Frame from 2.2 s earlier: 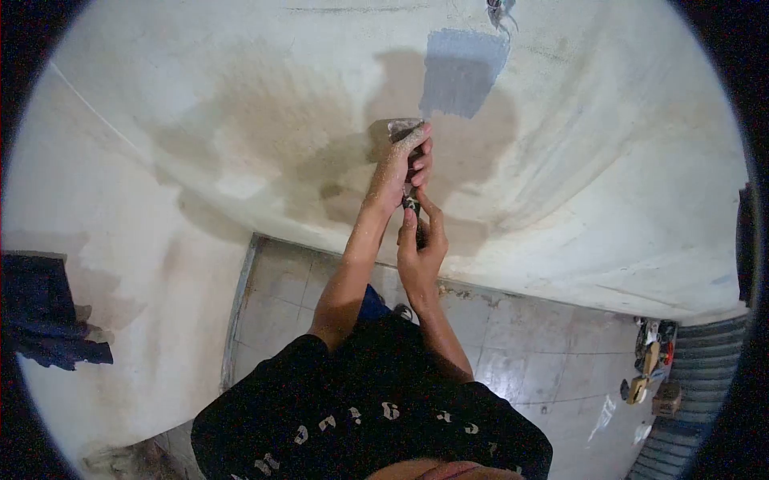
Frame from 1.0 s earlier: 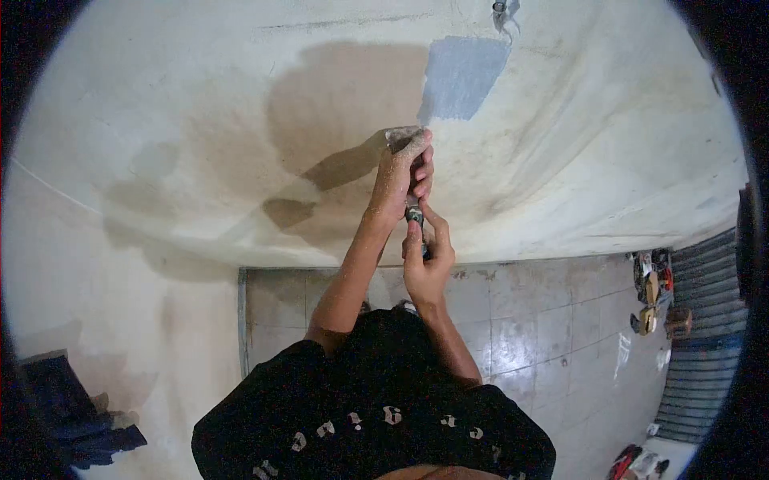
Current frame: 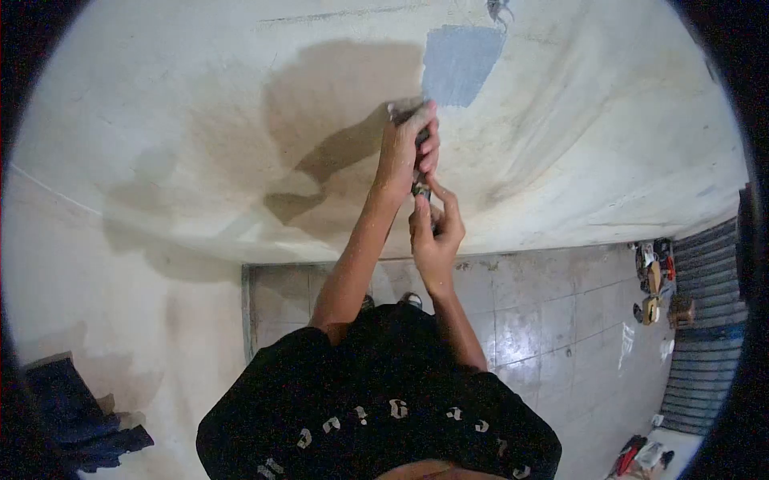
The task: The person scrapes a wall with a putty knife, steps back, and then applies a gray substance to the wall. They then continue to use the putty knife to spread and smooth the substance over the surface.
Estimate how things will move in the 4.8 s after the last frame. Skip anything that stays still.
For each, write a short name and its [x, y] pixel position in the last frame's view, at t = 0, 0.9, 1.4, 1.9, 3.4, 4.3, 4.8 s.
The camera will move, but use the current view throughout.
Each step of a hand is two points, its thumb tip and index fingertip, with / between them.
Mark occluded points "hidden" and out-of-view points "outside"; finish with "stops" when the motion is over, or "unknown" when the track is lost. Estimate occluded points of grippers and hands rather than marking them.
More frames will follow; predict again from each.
metal putty knife with dark handle: [418, 170] [416, 185] [416, 184] [418, 187] [418, 187] [420, 180] [416, 188]
left hand: [434, 105]/[430, 133] [428, 124]/[425, 150] stops
right hand: [418, 201]/[426, 180] [417, 213]/[424, 193] [417, 213]/[424, 194] [419, 212]/[427, 192] [422, 218]/[428, 199] [421, 213]/[430, 194] [420, 212]/[428, 192]

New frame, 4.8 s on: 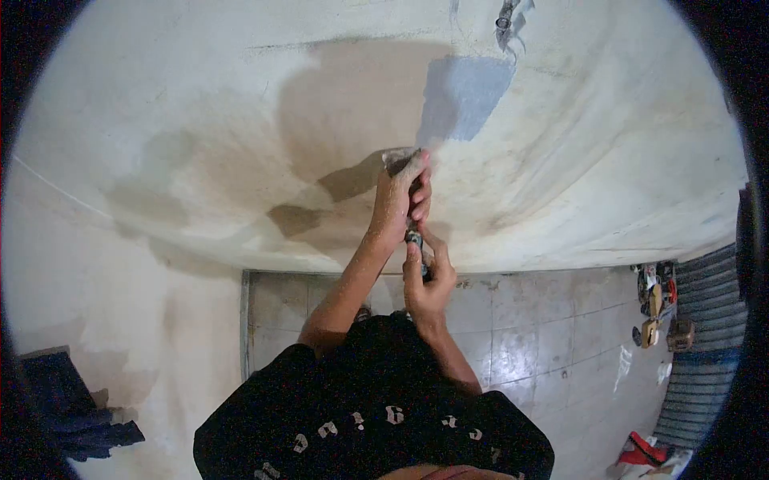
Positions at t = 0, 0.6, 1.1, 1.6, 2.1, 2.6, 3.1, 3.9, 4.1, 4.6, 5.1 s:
metal putty knife with dark handle: [411, 216] [414, 215] [414, 211] [415, 204] [418, 201] [415, 208] [416, 212] [423, 200] [422, 208] [420, 210] [419, 213]
left hand: [428, 148]/[423, 178] [427, 148]/[424, 177] [427, 139]/[423, 172] [429, 137]/[426, 170] [432, 134]/[427, 166] [431, 138]/[426, 169] [433, 135]/[427, 167] [436, 134]/[432, 164] [436, 134]/[432, 165] [436, 136]/[430, 168] [432, 142]/[430, 172]

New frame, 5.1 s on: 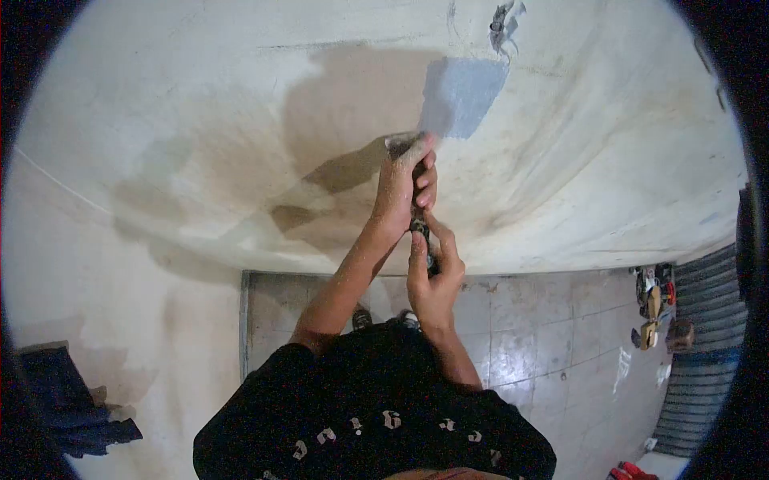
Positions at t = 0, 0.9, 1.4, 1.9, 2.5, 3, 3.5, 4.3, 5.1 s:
metal putty knife with dark handle: [416, 205] [422, 186] [421, 188] [418, 164] [414, 185] [421, 175] [428, 165] [432, 148] [466, 179]
left hand: [429, 133]/[427, 163] [436, 112]/[432, 144] [436, 110]/[431, 143] [428, 98]/[426, 133] [430, 98]/[426, 137] [438, 80]/[434, 121] [444, 73]/[439, 114] [447, 44]/[444, 88] [498, 70]/[487, 108]
right hand: [419, 233]/[429, 209] [424, 220]/[433, 197] [423, 220]/[432, 198] [425, 204]/[433, 181] [417, 223]/[429, 195] [424, 219]/[433, 192] [428, 219]/[439, 190] [435, 201]/[444, 167] [466, 222]/[478, 190]

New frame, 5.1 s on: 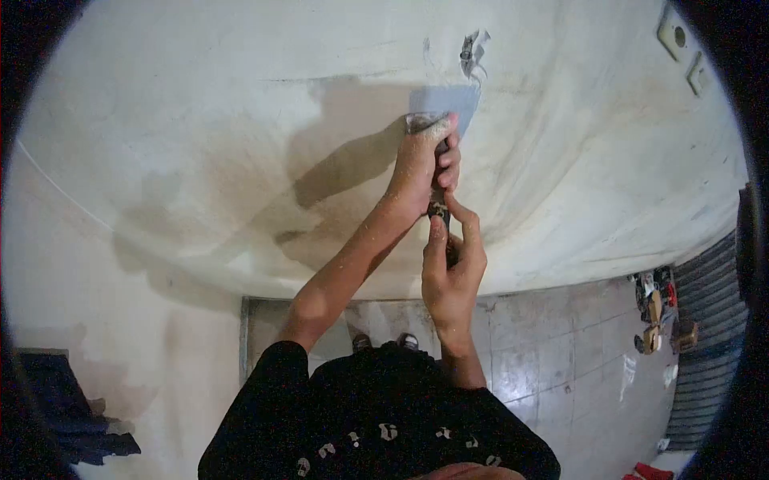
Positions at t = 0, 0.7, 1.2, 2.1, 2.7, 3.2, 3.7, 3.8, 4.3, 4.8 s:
metal putty knife with dark handle: [437, 191] [402, 258] [391, 233] [401, 231] stops
left hand: [456, 111]/[450, 139] [396, 218]/[394, 232] [389, 182]/[408, 190] [398, 175]/[408, 196] [401, 175]/[407, 198] [401, 175]/[406, 199] [399, 177]/[406, 201] [399, 177]/[407, 201] [399, 171]/[406, 197] [403, 165]/[410, 189]
right hand: [439, 221]/[447, 198] [406, 278]/[401, 267] [390, 262]/[403, 239] [404, 258]/[413, 235] [402, 260]/[410, 240] [399, 260]/[408, 239] [397, 260]/[406, 240] [397, 260]/[406, 239] [398, 257]/[406, 238] [402, 251]/[412, 231]

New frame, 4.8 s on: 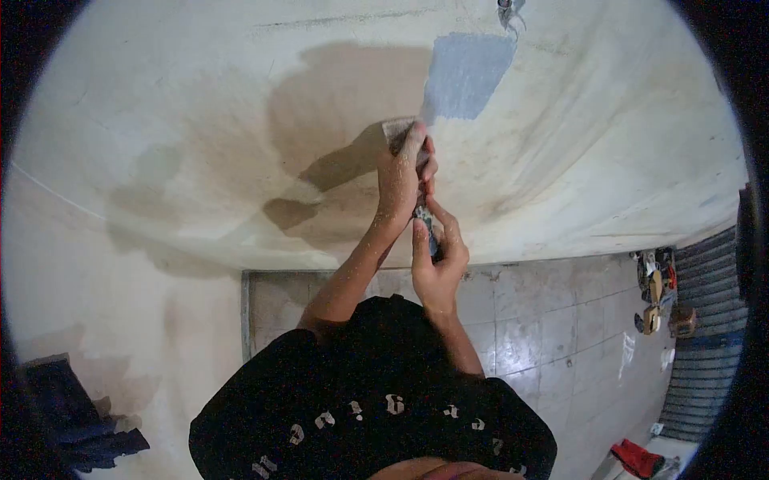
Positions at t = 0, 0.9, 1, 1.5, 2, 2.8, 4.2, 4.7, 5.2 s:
left hand: [425, 118]/[432, 146] [422, 128]/[430, 155] [424, 117]/[433, 146] [417, 131]/[425, 157] [416, 134]/[423, 161] [418, 122]/[425, 151] [423, 134]/[430, 163] [423, 128]/[428, 158] [428, 118]/[434, 149]
right hand: [423, 218]/[433, 195] [424, 225]/[433, 203] [427, 219]/[436, 196] [421, 229]/[429, 206] [417, 227]/[425, 205] [413, 218]/[425, 196] [421, 234]/[431, 209] stops

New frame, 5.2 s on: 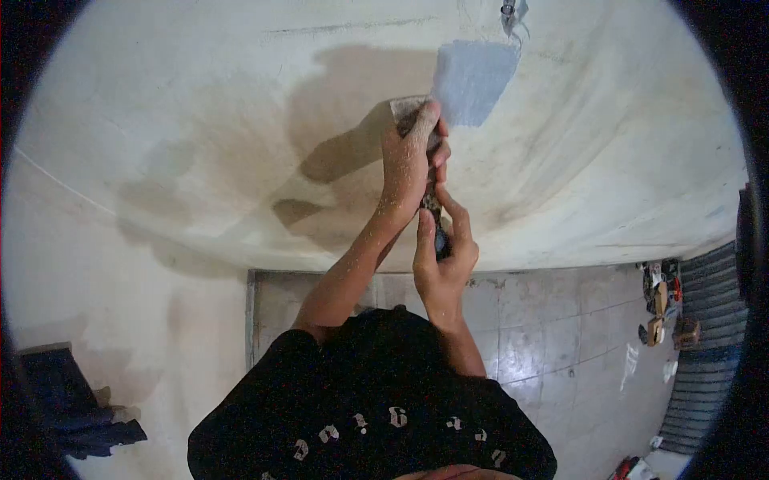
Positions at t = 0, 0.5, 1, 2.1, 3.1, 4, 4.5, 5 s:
metal putty knife with dark handle: [430, 181] [427, 190] [430, 187] [436, 164] [434, 175] [452, 143] [463, 132] [476, 144]
left hand: [433, 112]/[439, 143] [431, 118]/[436, 148] [432, 113]/[439, 142] [438, 87]/[445, 118] [435, 90]/[445, 123] [467, 61]/[471, 93] [478, 47]/[482, 79] [496, 57]/[500, 85]
right hand: [425, 223]/[437, 198] [426, 226]/[435, 201] [428, 219]/[439, 194] [434, 205]/[445, 177] [433, 212]/[444, 183] [449, 187]/[462, 157] [459, 177]/[473, 145] [477, 176]/[490, 153]

